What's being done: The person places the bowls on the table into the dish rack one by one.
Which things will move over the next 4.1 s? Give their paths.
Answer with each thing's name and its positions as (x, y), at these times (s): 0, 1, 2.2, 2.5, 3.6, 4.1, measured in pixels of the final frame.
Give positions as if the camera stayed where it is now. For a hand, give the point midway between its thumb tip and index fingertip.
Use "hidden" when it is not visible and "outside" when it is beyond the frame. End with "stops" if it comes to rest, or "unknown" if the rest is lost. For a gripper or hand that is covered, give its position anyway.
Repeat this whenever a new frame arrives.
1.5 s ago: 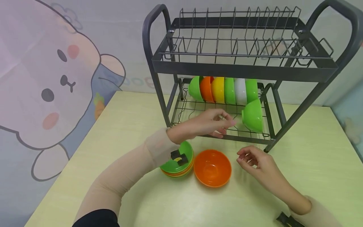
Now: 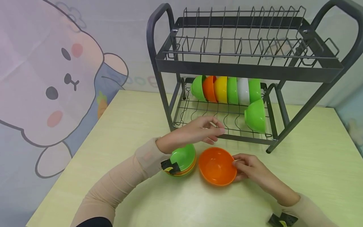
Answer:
orange plastic bowl: (218, 167) (232, 152) (234, 140) (234, 137) (229, 125) (227, 122)
left hand: (219, 130) (217, 129) (217, 126) (217, 125) (213, 115) (212, 111)
right hand: (226, 160) (242, 145) (251, 133) (261, 131) (288, 104) (289, 108)

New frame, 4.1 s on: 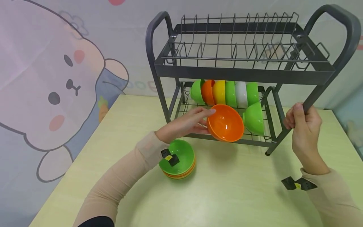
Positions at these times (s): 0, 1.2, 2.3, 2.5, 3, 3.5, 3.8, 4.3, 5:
orange plastic bowl: (226, 124) (227, 115) (231, 114) (232, 114) (234, 114) (238, 116) (240, 117) (242, 118) (243, 118)
left hand: (211, 114) (215, 106) (224, 107) (226, 106) (229, 105) (234, 107) (237, 109) stops
right hand: (286, 109) (294, 109) stops

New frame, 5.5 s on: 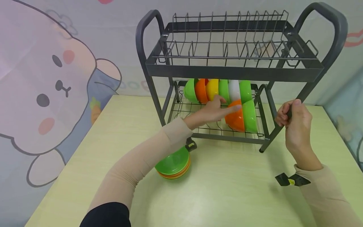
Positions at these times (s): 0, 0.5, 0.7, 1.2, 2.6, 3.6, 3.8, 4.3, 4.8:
green plastic bowl: (174, 161) (174, 161) (174, 161) (174, 161) (174, 161) (174, 161) (174, 161) (169, 153) (169, 152)
left hand: (227, 104) (222, 106) (218, 107) (207, 114) (163, 139) (156, 140) stops
right hand: (281, 107) (275, 107) (281, 109) (282, 119) (208, 144) (185, 143) stops

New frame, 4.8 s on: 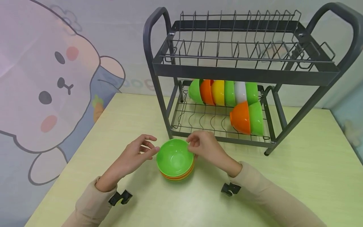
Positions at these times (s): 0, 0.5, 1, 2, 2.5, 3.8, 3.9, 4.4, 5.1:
green plastic bowl: (175, 158) (177, 151) (182, 146) (191, 145) (193, 142) (197, 131) (199, 130) (203, 124) (208, 119)
left hand: (158, 142) (159, 140) (164, 138) (174, 137) (176, 134) (180, 126) (181, 125) (185, 120) (192, 114)
right hand: (187, 144) (190, 139) (196, 133) (204, 133) (222, 124) (301, 96) (294, 95) (291, 97) (300, 102)

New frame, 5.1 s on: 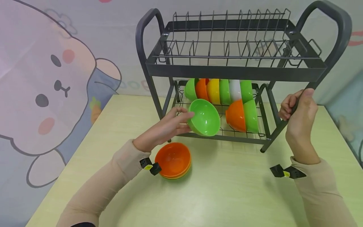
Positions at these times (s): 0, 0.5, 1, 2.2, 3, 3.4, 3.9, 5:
green plastic bowl: (204, 118) (207, 116) (210, 112) (215, 114) (219, 113) (221, 114) (223, 114) (225, 115)
left hand: (188, 113) (193, 110) (199, 106) (209, 106) (214, 105) (217, 107) (218, 107) (221, 107)

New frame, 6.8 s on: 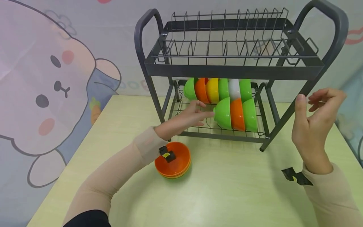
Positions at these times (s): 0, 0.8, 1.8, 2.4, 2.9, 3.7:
left hand: (207, 110) (199, 119) (179, 134) (166, 135) (162, 139) (161, 142)
right hand: (299, 96) (265, 113) (218, 137) (197, 143) (185, 145) (183, 147)

